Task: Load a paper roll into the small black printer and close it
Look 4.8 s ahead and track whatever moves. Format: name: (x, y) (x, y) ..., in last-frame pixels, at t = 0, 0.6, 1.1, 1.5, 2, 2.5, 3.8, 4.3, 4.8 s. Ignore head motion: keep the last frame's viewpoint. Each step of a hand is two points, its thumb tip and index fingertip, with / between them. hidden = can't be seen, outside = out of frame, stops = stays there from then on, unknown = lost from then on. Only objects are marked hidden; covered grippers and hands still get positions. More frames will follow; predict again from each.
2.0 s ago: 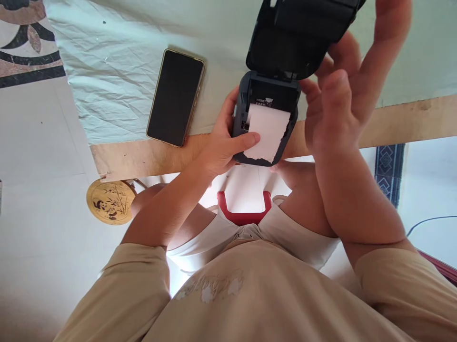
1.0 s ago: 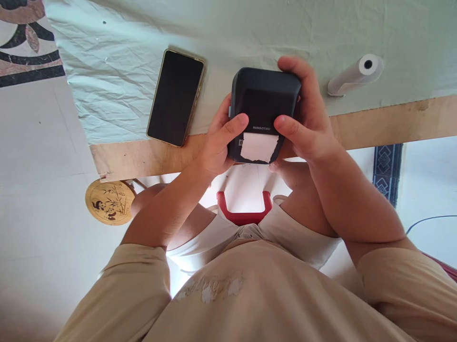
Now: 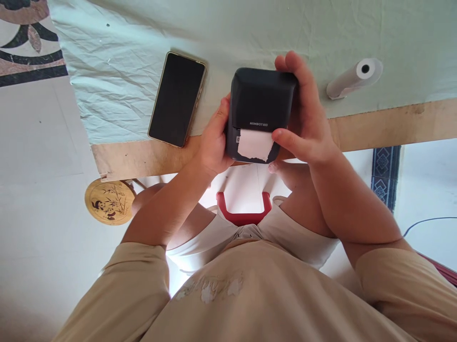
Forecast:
small black printer: (261, 113) (268, 113) (269, 107) (266, 108) stops
thin paper roll with wide black core: (255, 144) (268, 119) (267, 124) (297, 110) (327, 87) (307, 83) (311, 87) stops
white paper roll with narrow core: (353, 78) (353, 78) (353, 78) (353, 78) (353, 78) (353, 78) hidden (368, 72) (354, 83)
left hand: (227, 97)/(254, 99) (246, 105)/(261, 102) (254, 111)/(263, 98) (248, 107)/(262, 103) (238, 101)/(254, 112) (241, 102)/(260, 107) stops
right hand: (275, 141)/(291, 56) (355, 64)/(343, 71) (274, 124)/(270, 115) (295, 125)/(310, 86) (309, 90)/(313, 91) (294, 105)/(308, 65) unknown

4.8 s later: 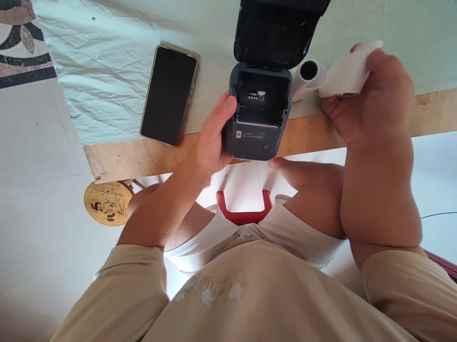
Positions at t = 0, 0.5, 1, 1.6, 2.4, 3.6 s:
white paper roll with narrow core: (354, 71) (352, 77) (352, 74) (386, 40) (263, 92) (262, 117)
left hand: (233, 97)/(256, 100) (233, 96)/(257, 99) (234, 97)/(255, 100) (234, 96)/(255, 102) (234, 96)/(249, 93) (259, 132)/(243, 70)
right hand: (367, 62)/(358, 54) (372, 60)/(367, 58) (350, 77)/(353, 61) (359, 83)/outside (268, 106)/(268, 98) (320, 43)/outside

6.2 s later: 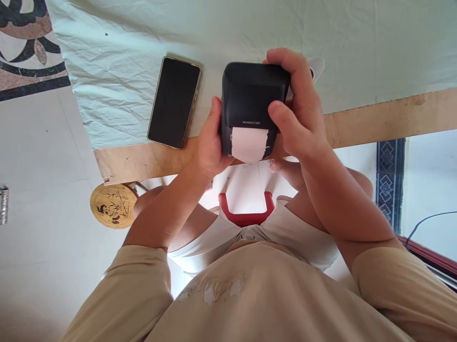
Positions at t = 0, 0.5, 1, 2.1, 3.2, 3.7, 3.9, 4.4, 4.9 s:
small black printer: (253, 108) (254, 108) (260, 107) (258, 102) stops
thin paper roll with wide black core: (314, 69) (314, 69) (314, 69) (314, 69) (314, 69) (303, 81) (305, 83) (304, 84) (317, 70)
white paper roll with narrow core: (249, 143) (245, 145) (260, 117) hidden (352, 52) stops
left hand: (218, 94)/(259, 98) (217, 92)/(255, 91) (230, 103)/(256, 108) (234, 101)/(260, 106) (230, 102)/(251, 109) (234, 101)/(258, 106) (230, 101)/(254, 106) stops
right hand: (274, 114)/(270, 57) (260, 143)/(267, 52) (328, 48)/(330, 14) unknown

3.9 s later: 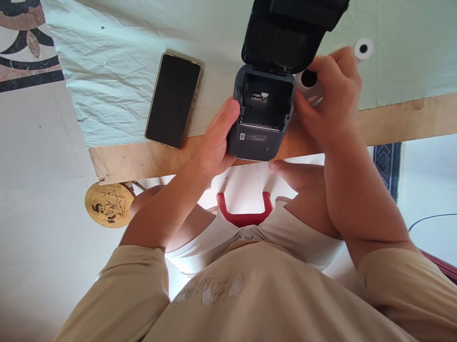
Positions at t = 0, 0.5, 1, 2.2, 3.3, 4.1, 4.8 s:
thin paper roll with wide black core: (308, 85) (307, 86) (322, 72) (317, 86) (327, 72) (279, 95) (260, 103)
left hand: (232, 101)/(256, 106) (232, 102)/(257, 104) (234, 102)/(255, 106) (232, 98)/(262, 104) (230, 95)/(264, 100) (235, 99)/(259, 105) (239, 102)/(260, 104)
right hand: (297, 97)/(297, 68) (295, 101)/(294, 79) (339, 66)/(342, 66) (324, 97)/(319, 65) (320, 100)/(326, 64) (274, 112)/(289, 107) (276, 105)/(270, 108)

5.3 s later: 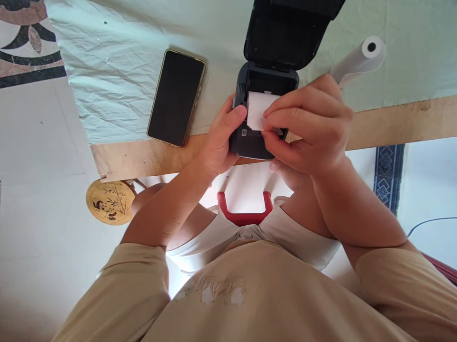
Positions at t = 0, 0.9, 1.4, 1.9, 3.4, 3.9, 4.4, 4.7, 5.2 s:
small black printer: (265, 101) (268, 103) (263, 105) (262, 108) (268, 108) (269, 108) (276, 107) (276, 106) (273, 104)
thin paper roll with wide black core: (263, 109) (265, 118) (259, 134) (254, 145) (260, 140) (258, 138) (274, 114) (271, 115) (378, 66)
left hand: (244, 103)/(252, 102) (257, 126)/(254, 104) (255, 125)/(249, 101) (243, 108)/(253, 102) (232, 92)/(265, 94) (226, 86)/(271, 94) (252, 105)/(271, 105) (259, 106)/(270, 102) (251, 102)/(266, 105)

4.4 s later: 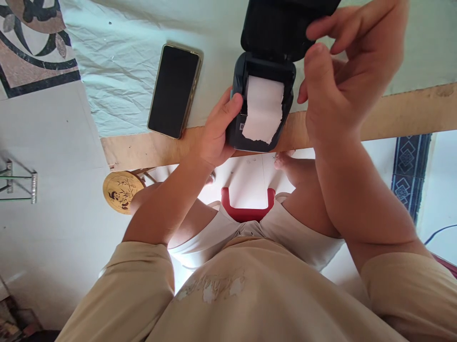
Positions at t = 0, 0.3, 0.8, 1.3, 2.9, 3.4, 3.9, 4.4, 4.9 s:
thin paper roll with wide black core: (264, 103) (264, 105) (372, 42) (319, 68) (308, 75) stops
white paper roll with narrow core: (361, 37) (361, 37) (361, 37) (361, 37) (349, 46) (354, 37) (367, 38) (370, 42) (365, 42)
right hand: (319, 49)/(321, 62) (273, 103)/(267, 93) (364, 58)/(343, 30) (301, 81)/(309, 67) (346, 73)/(343, 34) (350, 67)/(365, 7) (365, 63)/(386, 1) (363, 61)/(385, 8) (362, 57)/outside

